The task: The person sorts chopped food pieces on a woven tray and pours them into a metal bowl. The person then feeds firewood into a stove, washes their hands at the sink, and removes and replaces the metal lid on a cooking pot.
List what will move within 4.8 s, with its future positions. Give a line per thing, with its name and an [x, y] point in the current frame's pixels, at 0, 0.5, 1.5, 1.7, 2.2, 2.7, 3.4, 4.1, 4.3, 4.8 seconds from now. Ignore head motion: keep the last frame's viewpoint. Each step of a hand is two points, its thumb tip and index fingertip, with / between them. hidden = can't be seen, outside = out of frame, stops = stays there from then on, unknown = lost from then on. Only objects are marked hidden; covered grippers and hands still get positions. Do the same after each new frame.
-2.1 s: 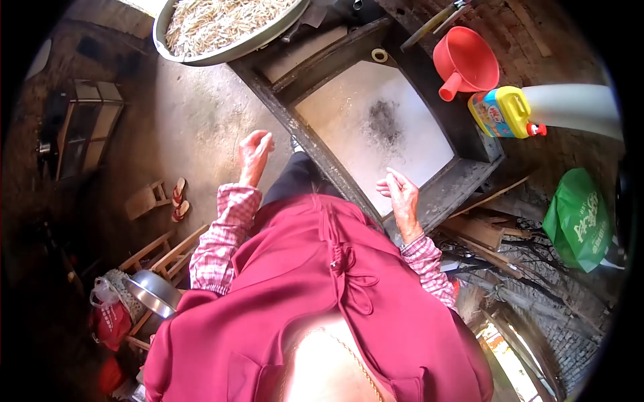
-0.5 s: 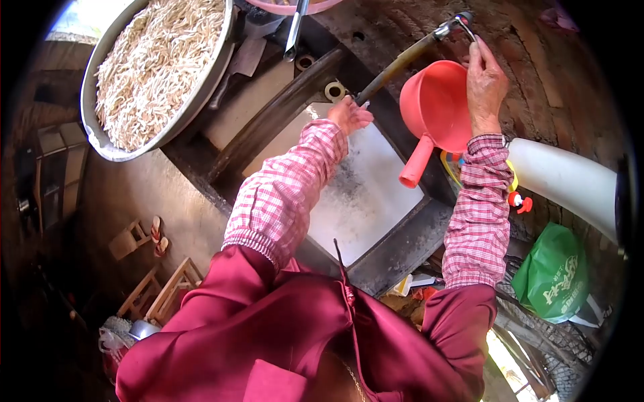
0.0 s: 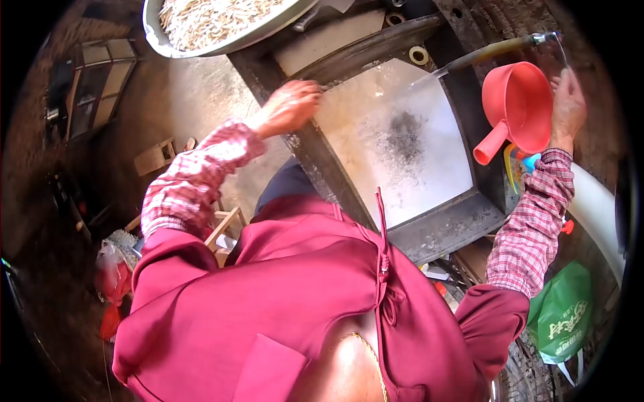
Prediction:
left hand: [317, 108]/[320, 100] [318, 155]/[309, 148] [400, 87]/[403, 99] [420, 78]/[420, 88] [414, 109]/[414, 87] [321, 153]/[309, 146] [394, 264]/[393, 248] [375, 275]/[386, 255] [398, 191]/[395, 195] [446, 91]/[435, 93]
right hand: [563, 72]/[563, 66] [545, 154]/[549, 141] [442, 225]/[442, 215] [437, 229]/[435, 222] [445, 238]/[442, 230] [419, 262]/[420, 251] [404, 285]/[406, 277] [437, 249]/[440, 256] stops

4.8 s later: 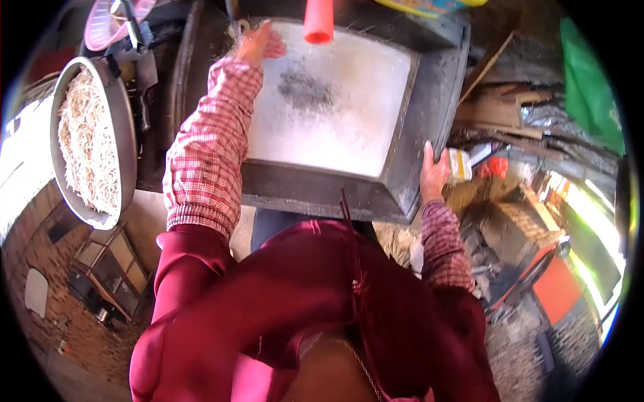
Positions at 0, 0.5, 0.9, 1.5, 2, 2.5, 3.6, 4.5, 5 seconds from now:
left hand: [273, 26]/[275, 36] [354, 222]/[353, 190] [406, 226]/[391, 210] [243, 60]/[250, 60] [346, 131]/[340, 120] [243, 58]/[249, 61] [289, 67]/[275, 54] unknown

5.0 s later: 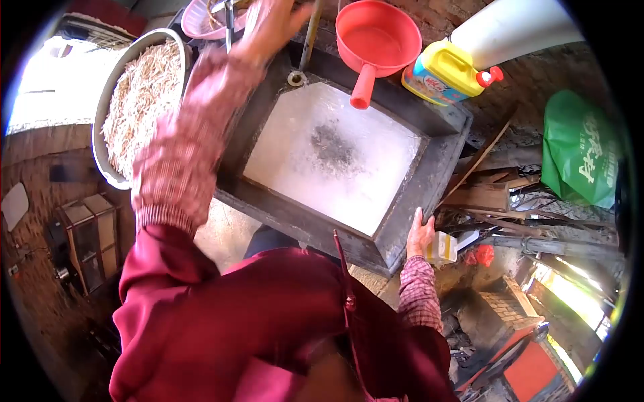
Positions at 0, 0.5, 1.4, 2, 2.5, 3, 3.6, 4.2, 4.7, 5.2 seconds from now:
metal faucet lever: [325, 3] [307, 10] stops
left hand: [311, 12]/[298, 1] [227, 300]/[226, 304] [221, 322]/[224, 324] [226, 317]/[229, 318] [204, 309]/[208, 310] [174, 309]/[177, 311] [166, 303]/[170, 305] [155, 300]/[160, 300] [180, 297]/[184, 298] [173, 306]/[177, 306]
right hand: [420, 210]/[430, 216] [419, 210]/[431, 214] [325, 239]/[330, 226] [230, 254]/[233, 245] [153, 220]/[155, 215] [133, 230]/[136, 225] [133, 219]/[137, 216] [107, 224]/[110, 221] [101, 244]/[106, 242] [68, 244]/[72, 243]

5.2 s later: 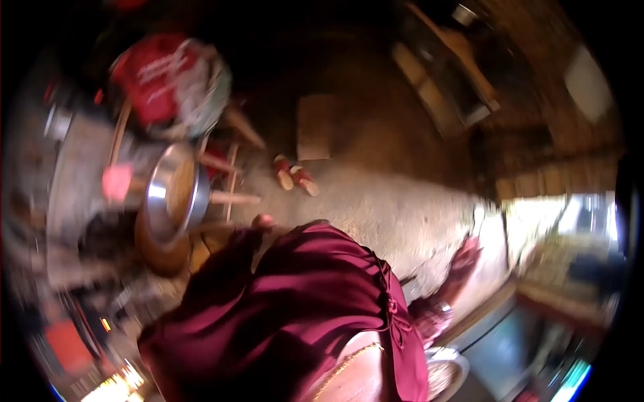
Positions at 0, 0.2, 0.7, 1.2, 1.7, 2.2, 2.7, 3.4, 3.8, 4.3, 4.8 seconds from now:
pale food strip: hidden hidden hidden hidden hidden hidden hidden hidden hidden [411, 396] [425, 401]
left hand: [277, 222]/[273, 225] [283, 205]/[278, 207] [311, 176]/[307, 178] [394, 210]/[389, 209] [437, 191]/[434, 189] [474, 194]/[470, 192] [484, 234]/[481, 230] [482, 234]/[479, 228] [485, 231]/[482, 225] [485, 233]/[482, 228] [486, 241]/[483, 236]
right hand: [480, 253]/[476, 241] [523, 302]/[529, 290] outside outside [453, 343]/[454, 337] [433, 330]/[430, 326] [418, 343]/[417, 337] [431, 393]/[428, 391] [412, 398]/[408, 397] [413, 396]/[409, 396] outside/[425, 401]

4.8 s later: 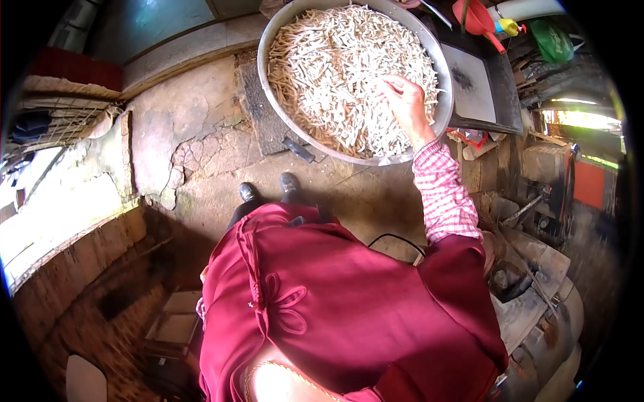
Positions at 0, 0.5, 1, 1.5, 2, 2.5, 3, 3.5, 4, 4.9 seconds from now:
pale food strip: [380, 84] [372, 106] [338, 199] [368, 203] [360, 227] [353, 179] [356, 117] [422, 211] [482, 273] [464, 333]
pale food strip: hidden hidden hidden hidden hidden [322, 63] [345, 112] [415, 210] [481, 272] [464, 334]
left hand: [212, 260]/[213, 262] [211, 260]/[213, 260] [213, 206]/[212, 203] [308, 96]/[314, 88] [334, 68]/[335, 70] [310, 57]/[319, 56] [338, 105]/[346, 103] [415, 199]/[417, 200] [480, 267]/[479, 268] [511, 207]/[505, 211]
right hand: [382, 84]/[378, 82] [382, 104]/[372, 103] [346, 187]/[340, 193] [374, 204]/[368, 204] [367, 228]/[362, 227] [360, 183]/[353, 182] [370, 125]/[359, 121] [425, 219]/[418, 212] [483, 279]/[481, 272] [468, 335]/[467, 334]

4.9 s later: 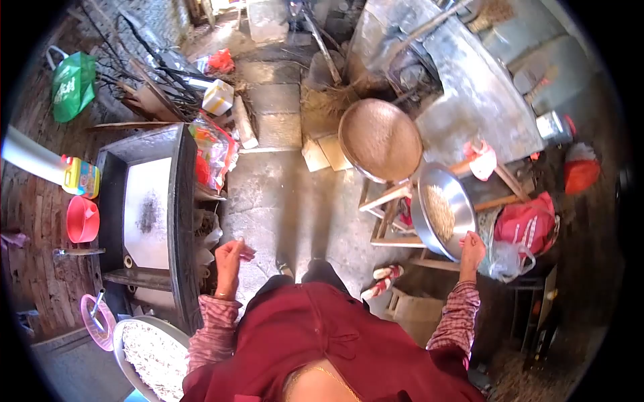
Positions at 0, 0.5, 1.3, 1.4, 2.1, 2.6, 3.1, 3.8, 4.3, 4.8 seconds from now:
left hand: [242, 238]/[250, 247] [261, 204]/[264, 207] [218, 135]/[222, 140] [215, 119]/[218, 124] [248, 31]/[250, 34] [242, 15]/[242, 19] outside outside outside outside
right hand: [468, 234]/[467, 230] [403, 182]/[400, 179] [319, 115]/[317, 113] [322, 109]/[320, 108] [329, 68]/[329, 71] [323, 51]/[324, 55] [294, 7]/[294, 10] [289, 5]/[288, 8] [290, 4]/[287, 6] outside/[253, 2]

